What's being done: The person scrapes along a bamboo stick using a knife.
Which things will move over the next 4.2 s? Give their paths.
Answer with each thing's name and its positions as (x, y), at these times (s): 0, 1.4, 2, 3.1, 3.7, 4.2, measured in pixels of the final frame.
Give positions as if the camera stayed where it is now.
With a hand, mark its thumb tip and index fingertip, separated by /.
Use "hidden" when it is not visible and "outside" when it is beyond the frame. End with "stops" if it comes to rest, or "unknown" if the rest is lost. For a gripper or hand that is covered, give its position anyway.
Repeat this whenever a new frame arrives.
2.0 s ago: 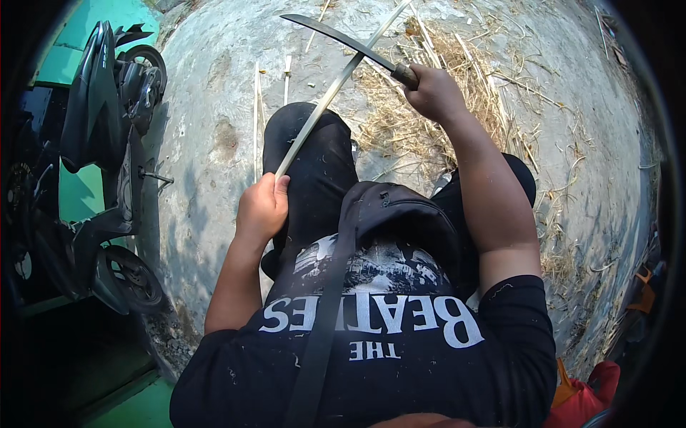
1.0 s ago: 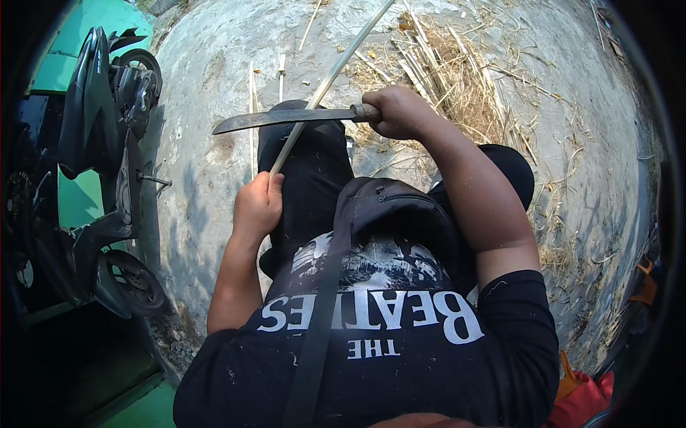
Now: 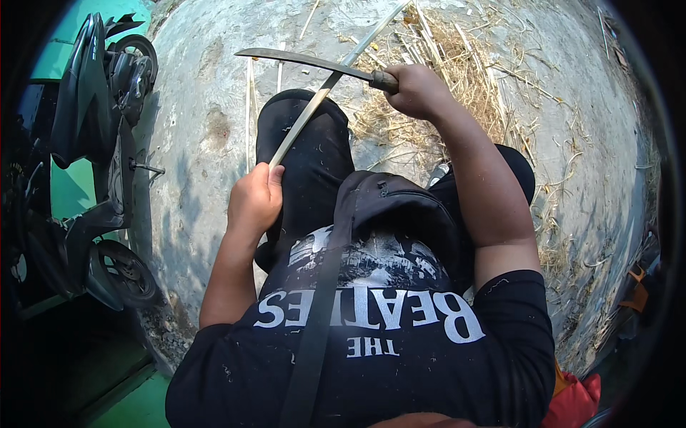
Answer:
long knife with wooden handle: (319, 63) (298, 88) (293, 109) (329, 44) (310, 73) (317, 65)
left hand: (280, 166)/(266, 183) (280, 167)/(266, 185) (279, 167)/(266, 183) (281, 166)/(268, 182) (273, 179)/(261, 194) (271, 186)/(265, 195)
right hand: (391, 91)/(387, 87) (377, 96)/(382, 92) (373, 104)/(375, 100) (393, 84)/(393, 83) (384, 100)/(384, 94) (391, 95)/(394, 90)

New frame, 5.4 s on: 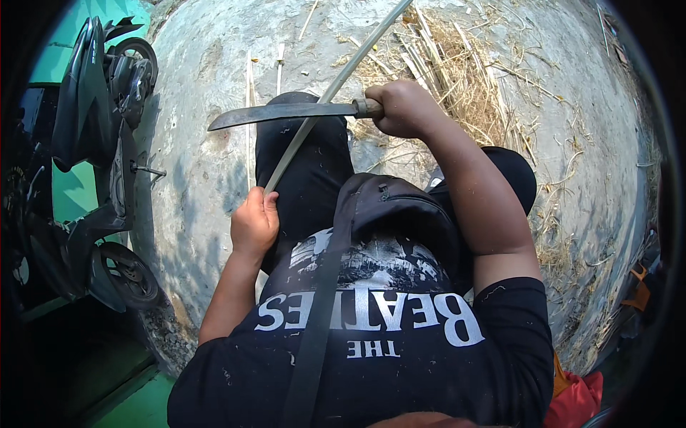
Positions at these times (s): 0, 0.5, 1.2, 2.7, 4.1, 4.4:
long knife with wooden handle: (296, 110) (292, 123) (311, 69) (313, 56) (297, 99) (300, 101)
long thin bamboo stick: (331, 92) (330, 94) (318, 97) (326, 89) (328, 90) (335, 88)
right hand: (378, 114)/(377, 109) (374, 113)/(375, 107) (390, 97)/(388, 92) (377, 96)/(384, 90) (381, 112)/(383, 106) (378, 106)/(382, 103)

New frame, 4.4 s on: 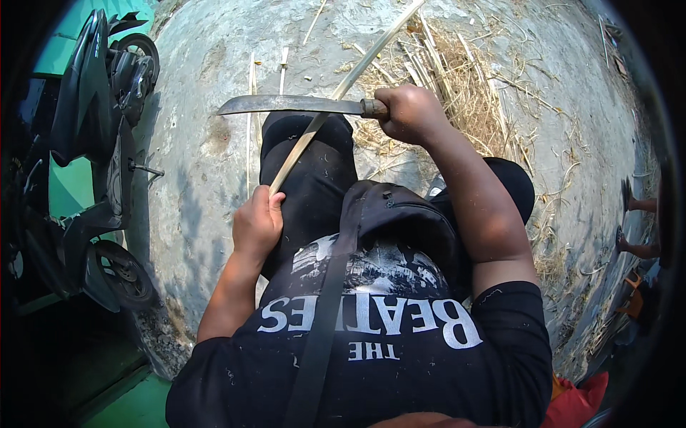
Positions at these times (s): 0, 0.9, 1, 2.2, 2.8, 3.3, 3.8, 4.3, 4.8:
long knife with wooden handle: (304, 104) (316, 77) (303, 113) (377, 33) (398, 10) (370, 9) (358, 24) (352, 47) (326, 57)
long thin bamboo stick: (340, 92) (347, 96) (346, 100) (351, 85) (350, 61) (337, 58) (325, 75) (315, 75) (299, 76)
left hand: (280, 193)/(269, 197) (277, 194)/(265, 201) (274, 196)/(263, 204) (275, 195)/(264, 202) (273, 194)/(265, 203) (272, 197)/(265, 205) (269, 200)/(263, 208) (271, 197)/(264, 207) (261, 202)/(256, 210)
right hand: (383, 112)/(387, 108) (389, 107)/(390, 101) (380, 111)/(384, 106) (410, 89)/(413, 83) (414, 76)/(423, 70) (399, 72)/(413, 64) (400, 86)/(417, 72) (400, 109)/(419, 96) (375, 118)/(393, 100)

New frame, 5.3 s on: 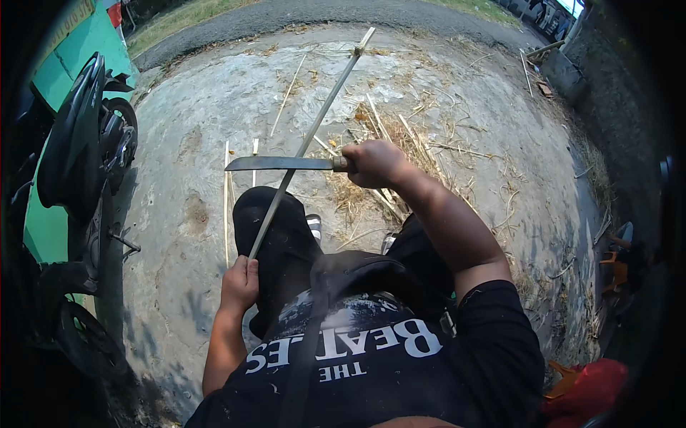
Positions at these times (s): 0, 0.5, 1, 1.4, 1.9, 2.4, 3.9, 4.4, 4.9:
long knife with wooden handle: (292, 163) (296, 177) (296, 189) (288, 165) (288, 178) (303, 152) (316, 140) (318, 136) (322, 138)
long thin bamboo stick: (307, 142) (324, 154) (314, 161) (313, 160) (314, 166) (320, 162) (325, 146) stops
left hand: (255, 257)/(251, 270) (275, 248)/(264, 264) (275, 245)/(262, 261) (272, 243)/(262, 257) (269, 244)/(260, 260) (273, 241)/(263, 259) (278, 237)/(266, 254) stops
right hand: (355, 169)/(356, 166) (359, 180)/(361, 174) (362, 188)/(360, 183) (348, 183)/(347, 178) (351, 177)/(350, 172) (358, 177)/(356, 172) (362, 170)/(361, 164) (366, 170)/(364, 165) (368, 172)/(366, 169)

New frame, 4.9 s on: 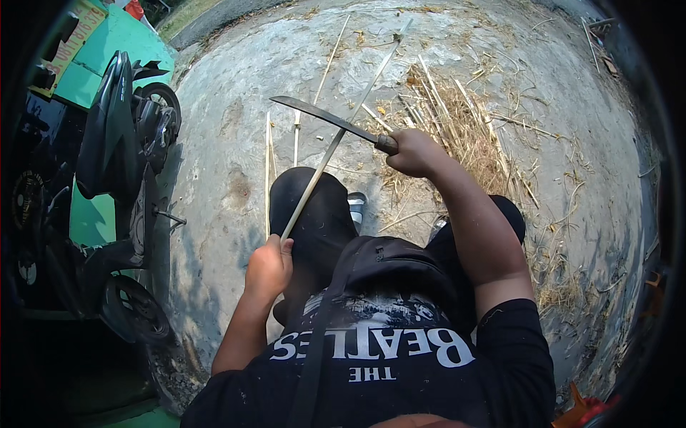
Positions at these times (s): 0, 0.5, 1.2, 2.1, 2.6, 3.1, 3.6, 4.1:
long knife with wooden handle: (337, 121) (352, 106) (308, 166) (321, 131) (345, 103) (373, 87) (374, 76) (355, 92)
long thin bamboo stick: (341, 133) (348, 132) (346, 131) (347, 129) (351, 128) (357, 130) (351, 131) (351, 135)
right hand: (394, 159)/(393, 153) (401, 148)/(400, 143) (383, 170)/(379, 163) (384, 162)/(382, 154) (396, 148)/(396, 142) (410, 134)/(410, 130) (403, 134)/(403, 130) (397, 144)/(397, 139)

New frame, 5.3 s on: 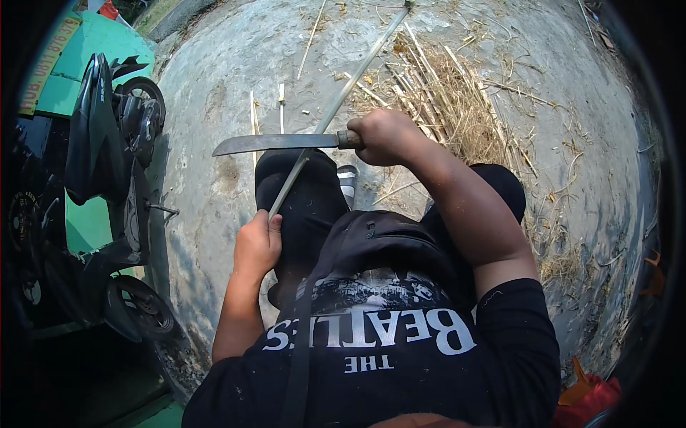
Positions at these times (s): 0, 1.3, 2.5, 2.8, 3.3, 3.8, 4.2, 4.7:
long knife with wooden handle: (289, 141) (300, 138) (333, 70) (289, 138) (285, 140) (284, 145) (306, 112) (342, 55)
long thin bamboo stick: (332, 111) (332, 107) (327, 124) (323, 127) (320, 130) (316, 132) (317, 134) (332, 116)
right hand: (368, 143)/(366, 136) (353, 147)/(373, 127) (381, 108)/(384, 104) (361, 129)/(367, 125) (361, 137)/(361, 131) (355, 129)/(359, 124) (379, 120)/(380, 115) (389, 103)/(395, 101)

